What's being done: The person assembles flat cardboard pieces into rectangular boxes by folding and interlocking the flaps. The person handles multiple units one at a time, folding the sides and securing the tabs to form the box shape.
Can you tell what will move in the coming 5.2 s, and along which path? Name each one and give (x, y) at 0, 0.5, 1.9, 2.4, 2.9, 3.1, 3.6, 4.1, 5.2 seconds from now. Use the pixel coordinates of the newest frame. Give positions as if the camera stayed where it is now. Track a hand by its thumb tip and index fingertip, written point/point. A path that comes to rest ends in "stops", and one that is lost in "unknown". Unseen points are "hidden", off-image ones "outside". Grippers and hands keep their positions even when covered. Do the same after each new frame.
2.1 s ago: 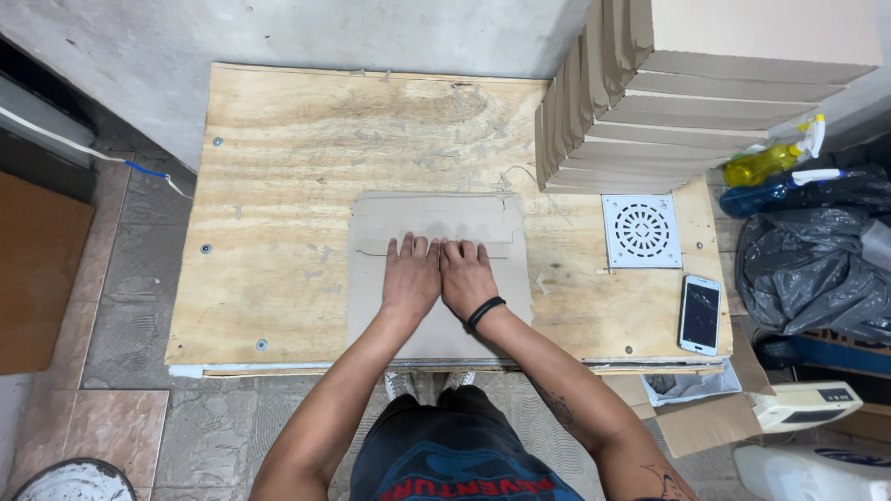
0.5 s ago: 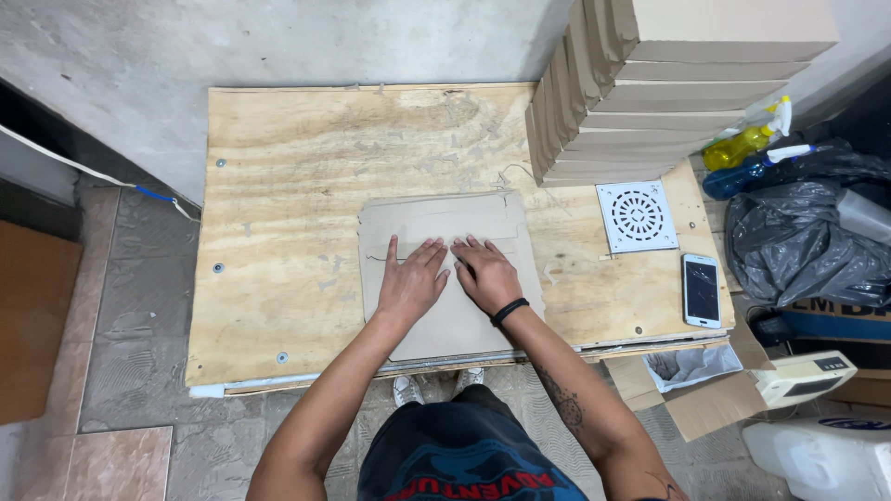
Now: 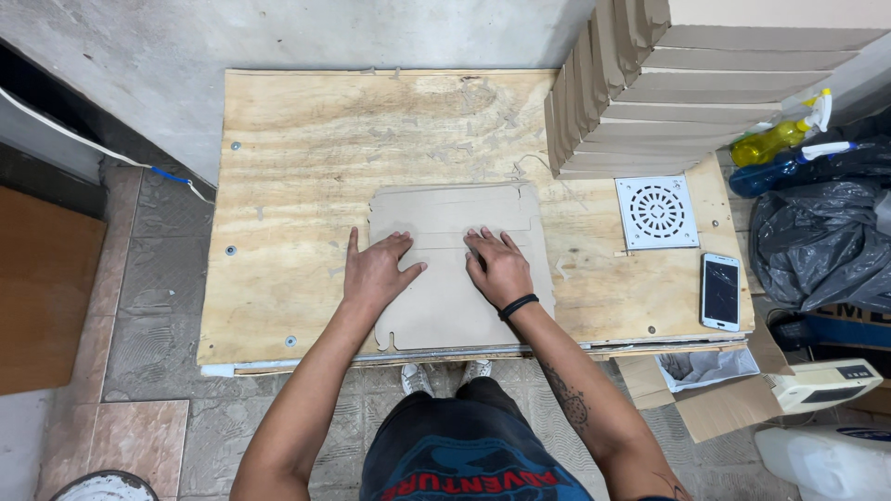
brown cardboard box blank: (454, 291) (454, 290) (467, 297) (469, 304) (469, 312) (470, 315) (473, 320) stops
left hand: (420, 265)/(411, 241) (416, 272)/(394, 229) (444, 221)/(446, 210) (444, 231)/(449, 218) (445, 236)/(449, 226) (445, 240)/(447, 233) (434, 255)/(445, 249) (444, 264)/(448, 249) (457, 258)/(457, 240)
right hand: (469, 254)/(465, 238) (474, 250)/(475, 237) (497, 225)/(492, 201) (485, 231)/(479, 214) (487, 234)/(482, 225) (489, 235)/(487, 229) (497, 259)/(485, 247) (486, 252)/(475, 236) (485, 261)/(481, 237)

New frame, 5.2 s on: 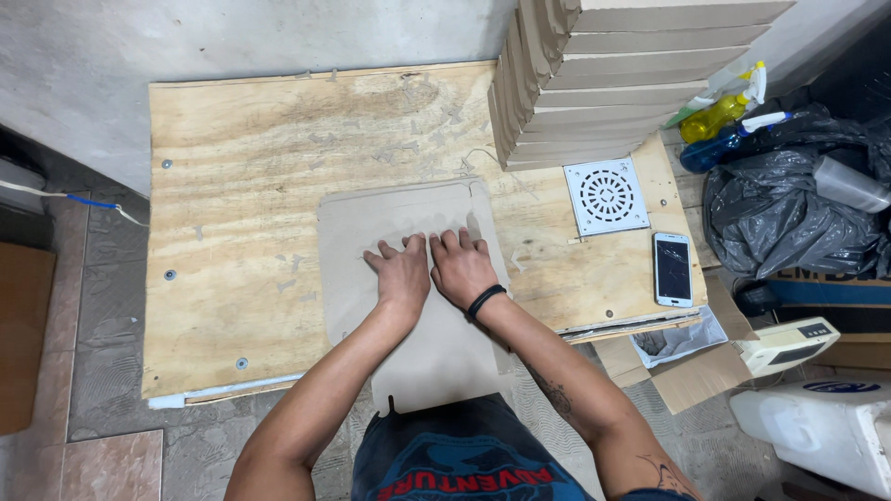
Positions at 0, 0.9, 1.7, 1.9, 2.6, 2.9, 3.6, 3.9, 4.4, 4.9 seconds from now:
brown cardboard box blank: (434, 321) (433, 321) (428, 320) (426, 320) (427, 320) (424, 324) (430, 320) (429, 320) (413, 284) (413, 285)
left hand: (411, 260)/(409, 241) (404, 259)/(411, 242) (368, 259)/(379, 238) (369, 261)/(380, 239) (404, 268)/(397, 246) (394, 263)/(396, 245) (394, 262)/(393, 249) (397, 260)/(394, 233) (365, 253)/(352, 229) (378, 235)/(395, 214)
right hand: (438, 260)/(433, 236) (441, 245)/(438, 240) (433, 250)/(426, 236) (420, 256)/(423, 236) (434, 247)/(441, 250) (408, 249)/(414, 248) (431, 251)/(448, 239) (427, 240)/(424, 236) (466, 204)/(461, 203) (479, 225)/(475, 203)

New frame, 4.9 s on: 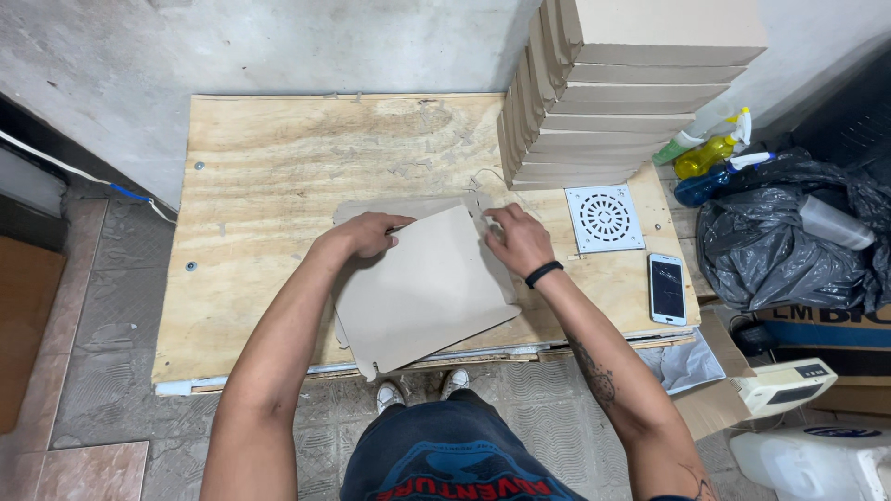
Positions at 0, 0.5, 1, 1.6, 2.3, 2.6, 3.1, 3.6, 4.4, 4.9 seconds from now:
brown cardboard box blank: (423, 288) (427, 295) (426, 293) (427, 300) (429, 307) (431, 304) (434, 303) (430, 304) (424, 304) (432, 303)
left hand: (394, 239)/(410, 222) (406, 256)/(428, 240) (392, 250)/(419, 239) (392, 248)/(417, 249) (391, 280)/(413, 267) (398, 289)/(410, 267) (414, 288)/(411, 264) (448, 283)/(449, 254) (383, 280)/(373, 254) (413, 276)/(404, 251)
right hand: (488, 235)/(485, 215) (453, 252)/(449, 242) (456, 249)/(447, 236) (463, 252)/(451, 248) (474, 279)/(453, 266) (467, 278)/(457, 259) (461, 279)/(456, 255) (462, 277)/(455, 258) (464, 281)/(456, 258) (463, 272)/(455, 255)

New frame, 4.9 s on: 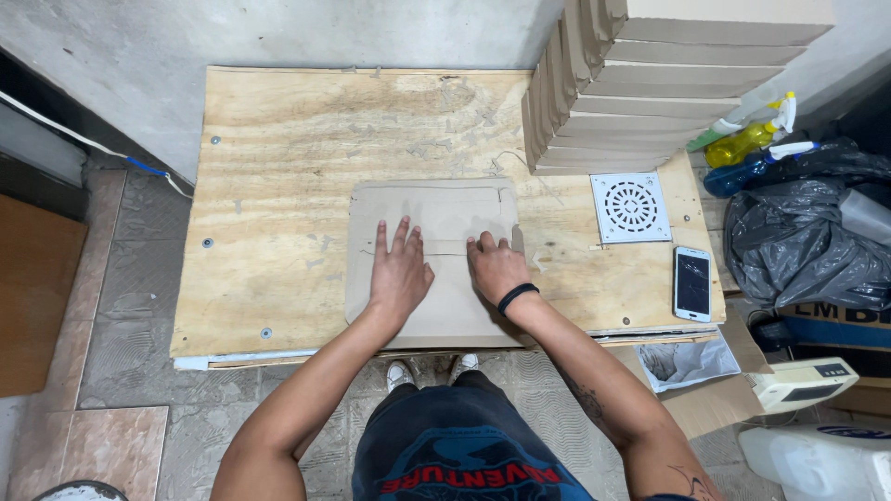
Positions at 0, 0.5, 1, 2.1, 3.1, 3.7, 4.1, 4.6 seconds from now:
left hand: (427, 265)/(419, 239) (462, 272)/(462, 245) (436, 273)/(434, 243) (430, 277)/(432, 243) (378, 225)/(364, 213) (415, 212)/(412, 198) (417, 214)/(417, 198) (420, 223)/(419, 213)
right hand: (478, 262)/(470, 244) (476, 267)/(470, 246) (438, 272)/(437, 246) (458, 282)/(460, 252) (501, 239)/(498, 244) (499, 258)/(503, 248) (449, 222)/(446, 205) (453, 228)/(451, 215)

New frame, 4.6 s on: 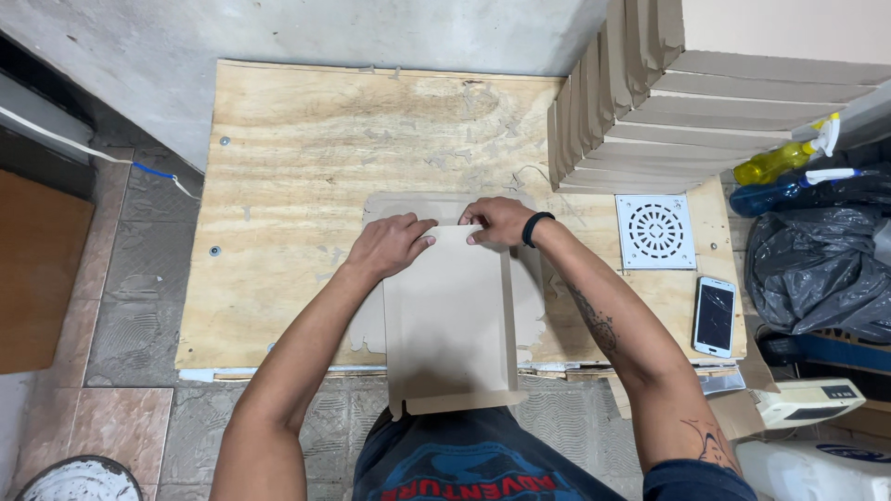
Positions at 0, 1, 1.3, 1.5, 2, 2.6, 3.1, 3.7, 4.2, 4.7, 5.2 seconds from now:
brown cardboard box blank: (447, 315) (445, 322) (444, 324) (444, 326) (440, 336) stops
left hand: (432, 238)/(432, 226) (390, 254)/(426, 229) (399, 254)/(424, 233) (401, 250)/(421, 235) (405, 258)/(413, 256) (421, 266)/(426, 256) (437, 272)/(448, 250) (428, 273)/(444, 251) (438, 277)/(436, 251) (410, 266)/(398, 252) (436, 259)/(423, 266)
right hand: (467, 243)/(465, 228) (473, 248)/(466, 235) (473, 248)/(466, 236) (474, 249)/(468, 238) (472, 272)/(468, 265) (465, 274)/(456, 254) (467, 281)/(455, 254) (462, 276)/(456, 250) (460, 262)/(460, 255) (463, 266)/(458, 255) (467, 268)/(458, 268)

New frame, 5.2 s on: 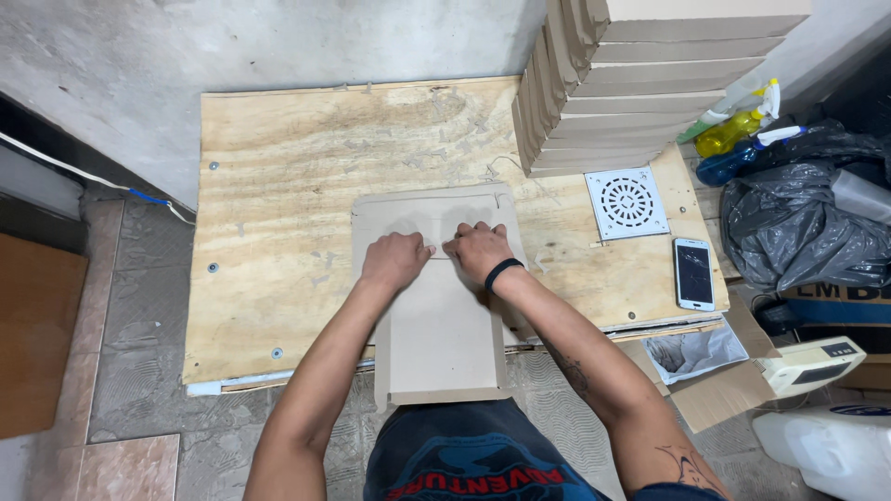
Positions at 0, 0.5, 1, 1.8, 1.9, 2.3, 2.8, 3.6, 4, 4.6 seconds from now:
left hand: (427, 247)/(416, 257) (424, 245)/(423, 254) (423, 246)/(419, 252) (471, 256)/(478, 253) (473, 256)/(478, 252) (474, 258)/(478, 253) (473, 241)/(480, 239) (472, 240)/(474, 246) (470, 231)/(475, 227) (468, 229)/(472, 226)
right hand: (458, 253)/(449, 256) (437, 249)/(449, 260) (474, 251)/(486, 262) (498, 248)/(493, 229) (499, 249)/(491, 239) (501, 252)/(493, 239) (502, 241)/(497, 235) (486, 240)/(485, 239) (488, 238)/(482, 234) (488, 235)/(479, 227)

